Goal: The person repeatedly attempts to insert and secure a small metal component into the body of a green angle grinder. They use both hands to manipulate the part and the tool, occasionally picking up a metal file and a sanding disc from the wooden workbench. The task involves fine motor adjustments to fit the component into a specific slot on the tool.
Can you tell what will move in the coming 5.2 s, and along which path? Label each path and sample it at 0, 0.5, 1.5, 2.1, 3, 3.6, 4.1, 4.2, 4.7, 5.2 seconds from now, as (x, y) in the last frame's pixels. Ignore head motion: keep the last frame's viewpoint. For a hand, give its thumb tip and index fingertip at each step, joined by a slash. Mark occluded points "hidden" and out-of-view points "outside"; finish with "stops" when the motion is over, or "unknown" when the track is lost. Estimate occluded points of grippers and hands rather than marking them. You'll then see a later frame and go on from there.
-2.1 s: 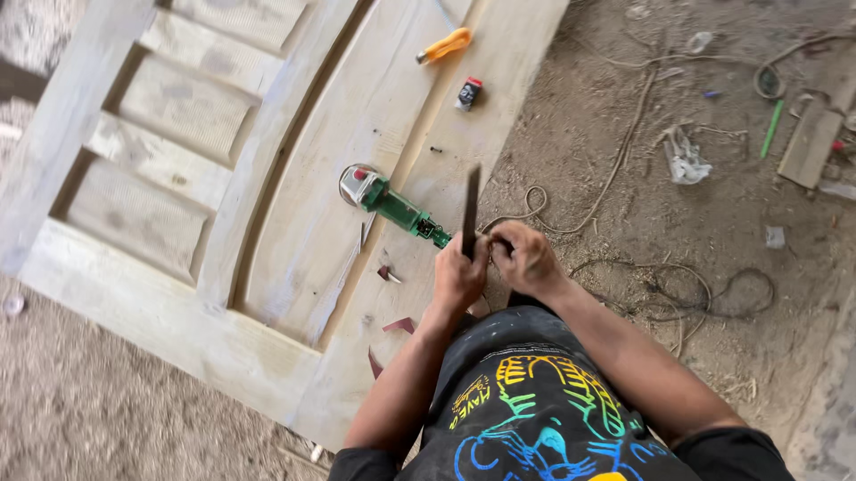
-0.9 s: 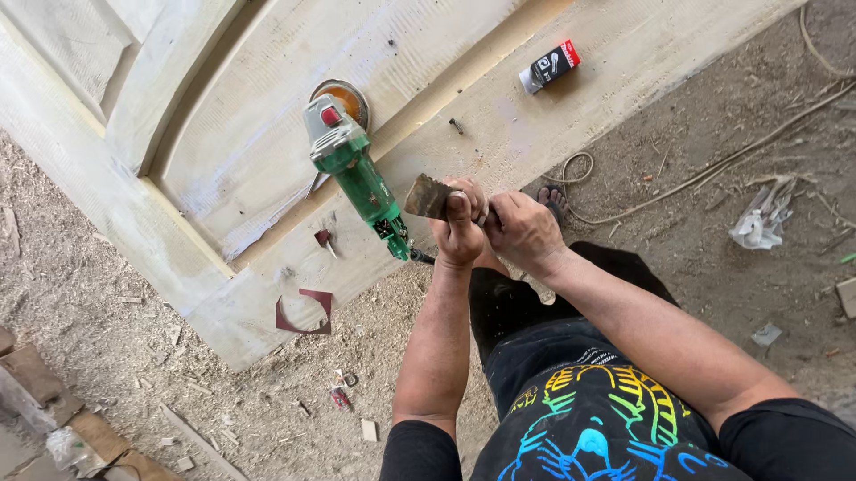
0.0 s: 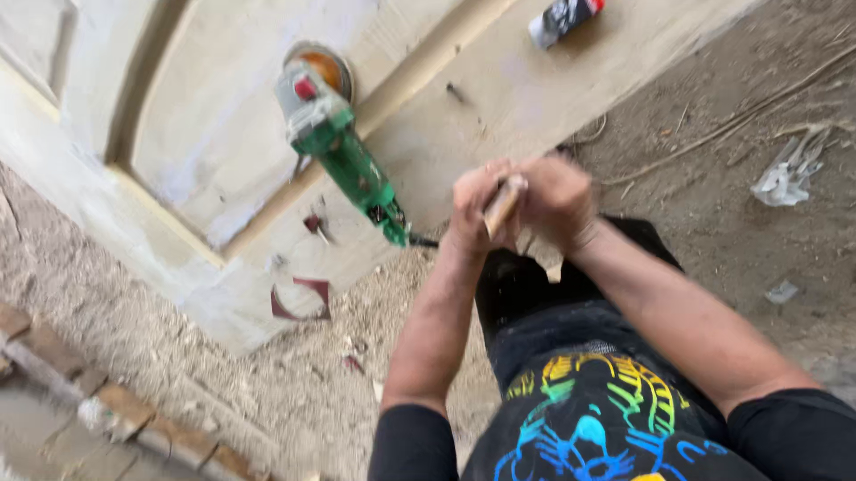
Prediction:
rusty flat metal file blade: (502, 207) (457, 166) (508, 76) (539, 130) stops
small dark metal component: hidden hidden hidden (450, 277) (440, 237) (435, 215) stops
left hand: (524, 186)/(522, 185) (510, 156)/(519, 168) (485, 106)/(469, 53) (432, 288)/(430, 275) (376, 232)/(373, 222) (425, 230)/(417, 223) (428, 226)/(422, 223) (427, 227)/(421, 219) (430, 214)/(431, 215) (428, 228)/(422, 219)
right hand: (520, 174)/(523, 171) (534, 164)/(542, 160) (564, 216)/(555, 214) (464, 259)/(459, 257) (462, 171)/(458, 168) (449, 210)/(444, 203) (447, 214)/(439, 206) stops

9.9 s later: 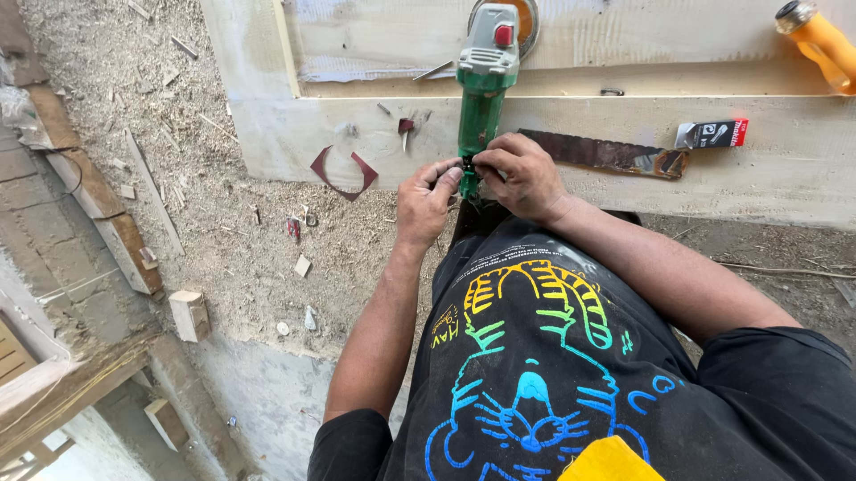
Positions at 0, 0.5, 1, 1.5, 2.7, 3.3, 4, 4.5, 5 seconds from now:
small dark metal component: (468, 163) (469, 191) (472, 194) (467, 205) (474, 175) (480, 166) stops
left hand: (457, 172)/(459, 164) (459, 191)/(466, 188) (465, 198)/(467, 188) (449, 194)/(454, 193) (459, 173)/(462, 159) (465, 164)/(459, 165) (472, 180)/(470, 157) (470, 176)/(470, 169) (475, 166)/(474, 166)
right hand: (478, 171)/(476, 159) (477, 198)/(472, 185) (486, 185)/(480, 194) (477, 214)/(478, 206) (487, 181)/(491, 173) (492, 168)/(496, 159) (489, 169)/(488, 158) (486, 163)/(494, 155) (483, 162)/(492, 154)

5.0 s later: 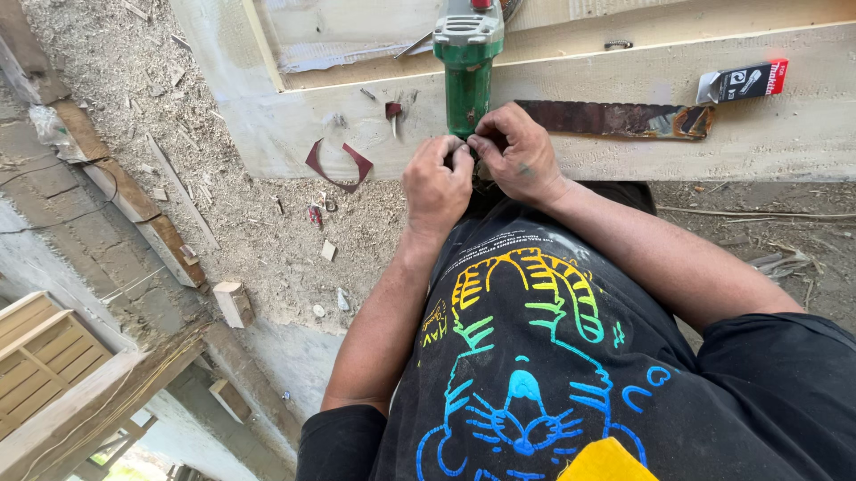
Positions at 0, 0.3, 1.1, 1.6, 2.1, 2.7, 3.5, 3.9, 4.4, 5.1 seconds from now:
left hand: (465, 147)/(465, 147) (461, 142)/(464, 148) (458, 151)/(461, 139) (468, 145)/(471, 130) (455, 129)/(458, 138) (455, 145)/(452, 137) (445, 143)/(450, 156) (455, 150)/(452, 144) (446, 161)/(440, 167) (457, 134)/(458, 144)
right hand: (474, 141)/(483, 131) (473, 152)/(473, 137) (477, 153)/(475, 140) (480, 142)/(490, 128) (480, 144)/(484, 128) (481, 153)/(477, 133) (486, 158)/(473, 131) stops

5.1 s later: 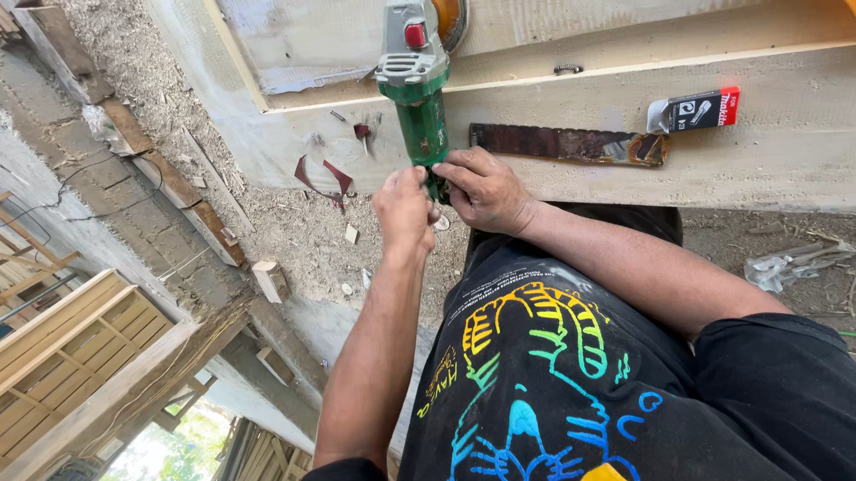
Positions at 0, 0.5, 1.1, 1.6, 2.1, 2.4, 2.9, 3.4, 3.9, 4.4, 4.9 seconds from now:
green angle grinder: (419, 102) (419, 102) (419, 102) (419, 102) (419, 102) (426, 108) (419, 107) (439, 105) (432, 101) (433, 106) (430, 108)
thin metal nail: (368, 75) (368, 75) (368, 75) (368, 75) (368, 75) (368, 75) (368, 75) (368, 75) (385, 72) (411, 200) (425, 192)
left hand: (428, 160)/(431, 169) (425, 181)/(424, 174) (431, 171)/(435, 179) (413, 183)/(412, 172) (408, 195)/(406, 187) (399, 201)/(399, 193) (391, 202)/(394, 191) (394, 210)/(418, 226) (387, 83)/(390, 69) (413, 200)/(417, 188) (430, 192)/(436, 185)
right hand: (458, 185)/(440, 164) (463, 185)/(445, 168) (460, 188)/(446, 171) (442, 178)/(449, 162) (451, 163)/(470, 149) (462, 163)/(484, 128) (459, 160)/(475, 128) (473, 157)/(489, 127) (470, 158)/(487, 137) stops

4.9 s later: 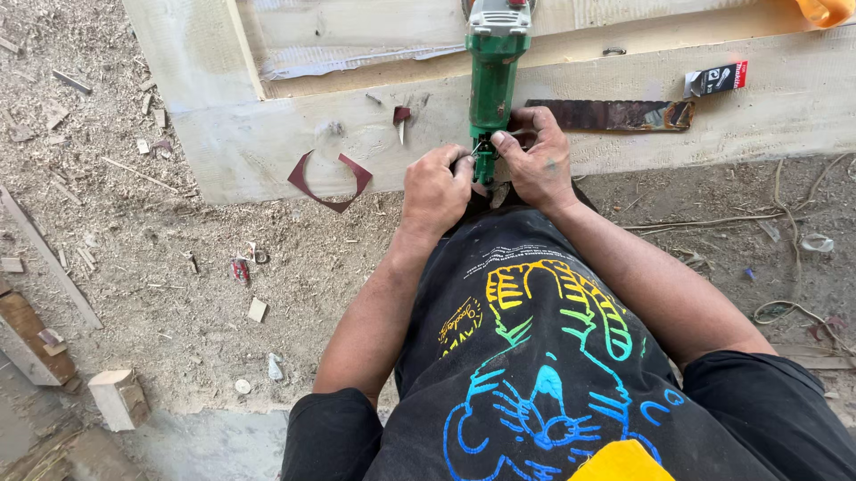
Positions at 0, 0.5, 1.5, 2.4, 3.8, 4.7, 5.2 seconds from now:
green angle grinder: (495, 71) (493, 71) (491, 71) (499, 68) (512, 69) stops
thin metal nail: (472, 154) (473, 156) (472, 155) (483, 144) (503, 138) stops
left hand: (469, 159)/(469, 157) (465, 166)/(466, 160) (468, 164)/(469, 159) (480, 154)/(479, 145) (496, 136)/(496, 130) (486, 145)/(488, 138) (483, 148)/(485, 141)

